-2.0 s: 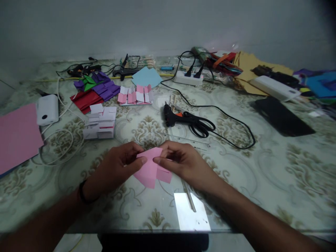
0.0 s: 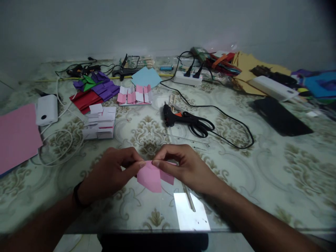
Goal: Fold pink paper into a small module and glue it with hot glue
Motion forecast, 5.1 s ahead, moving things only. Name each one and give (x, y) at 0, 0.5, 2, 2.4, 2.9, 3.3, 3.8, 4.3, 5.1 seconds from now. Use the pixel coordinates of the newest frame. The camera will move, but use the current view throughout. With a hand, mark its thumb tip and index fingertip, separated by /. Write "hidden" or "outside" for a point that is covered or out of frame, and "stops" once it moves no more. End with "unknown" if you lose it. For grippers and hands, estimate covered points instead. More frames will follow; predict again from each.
folded pink paper module: (153, 175) (145, 148) (149, 149) (148, 162) (146, 159) (149, 162) (147, 167) (147, 172) (146, 177)
left hand: (144, 162)/(141, 170) (136, 142)/(131, 145) (147, 162)/(134, 164) (148, 161)/(143, 159) (146, 156)/(141, 161) (144, 160)/(141, 154) (147, 160)/(149, 161) (146, 163)/(146, 170) (147, 168)/(143, 177)
right hand: (150, 162)/(156, 169) (165, 153)/(159, 143) (150, 160)/(155, 149) (144, 166)/(154, 167) (148, 159)/(152, 163) (150, 160)/(151, 162) (148, 160)/(154, 167) (151, 162)/(154, 170) (153, 166)/(157, 173)

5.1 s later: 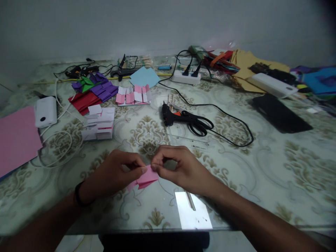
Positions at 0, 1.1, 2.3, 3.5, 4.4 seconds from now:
folded pink paper module: (146, 177) (146, 177) (149, 165) (149, 163) (146, 163)
left hand: (146, 168)/(143, 177) (143, 166)/(142, 175) (138, 166)/(146, 153) (140, 168)/(147, 159) (137, 160)/(143, 160)
right hand: (152, 166)/(157, 173) (153, 167)/(155, 170) (157, 157)/(159, 155) (154, 163)/(154, 163) (152, 160)/(154, 155)

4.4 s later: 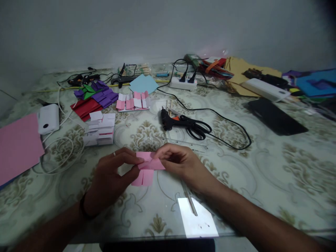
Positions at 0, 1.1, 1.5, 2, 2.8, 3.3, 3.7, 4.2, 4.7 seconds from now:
folded pink paper module: (146, 167) (149, 176) (149, 179) (149, 176) (152, 167) stops
left hand: (138, 165)/(144, 165) (141, 169)/(143, 172) (143, 166)/(140, 172) (144, 164)/(145, 167) (152, 162)/(150, 160) (149, 161)/(145, 163) (148, 158)/(136, 163) (146, 158)/(136, 163) (150, 162)/(146, 157)
right hand: (153, 164)/(155, 160) (153, 168)/(156, 171) (154, 167)/(157, 170) (155, 164)/(160, 170) (155, 160)/(154, 160) (151, 157)/(153, 160) (150, 153)/(160, 161) (149, 153)/(162, 160) (150, 156)/(160, 154)

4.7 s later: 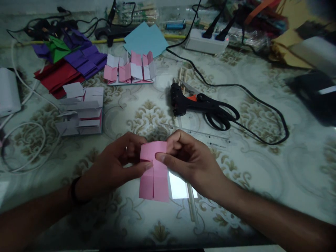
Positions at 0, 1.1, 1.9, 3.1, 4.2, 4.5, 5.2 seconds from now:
folded pink paper module: (154, 171) (148, 166) (148, 171) (153, 168) (159, 173) (160, 177) (156, 177)
left hand: (151, 164)/(145, 155) (145, 152)/(131, 154) (152, 163)/(146, 167) (145, 157)/(135, 161) (147, 158)/(136, 175) (147, 159)/(143, 174) (147, 162)/(151, 171)
right hand: (152, 158)/(167, 152) (150, 154)/(164, 152) (153, 154)/(156, 146) (153, 154)/(162, 158) (151, 164)/(155, 162) (154, 164)/(153, 167) (147, 166)/(157, 173)

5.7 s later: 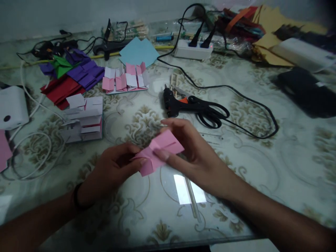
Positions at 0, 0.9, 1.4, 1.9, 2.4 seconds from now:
folded pink paper module: (156, 152) (152, 154) (153, 157) (147, 152) (147, 156)
left hand: (147, 160)/(142, 164) (148, 159)/(151, 172) (146, 160)/(142, 175) (147, 159)/(144, 173) (147, 163)/(139, 176)
right hand: (154, 153)/(158, 129) (143, 164)/(152, 166) (142, 165)/(154, 168) (142, 173)/(155, 168) (144, 174)/(154, 170)

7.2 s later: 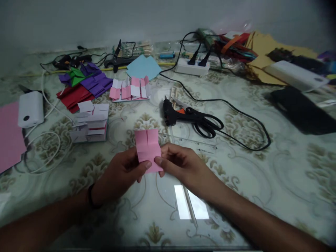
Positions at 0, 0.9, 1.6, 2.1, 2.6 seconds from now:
folded pink paper module: (149, 150) (152, 155) (146, 160) (150, 156) (149, 156)
left hand: (151, 163)/(149, 165) (151, 167)/(142, 175) (148, 167)/(146, 159) (149, 162)/(137, 152) (143, 159)/(149, 160)

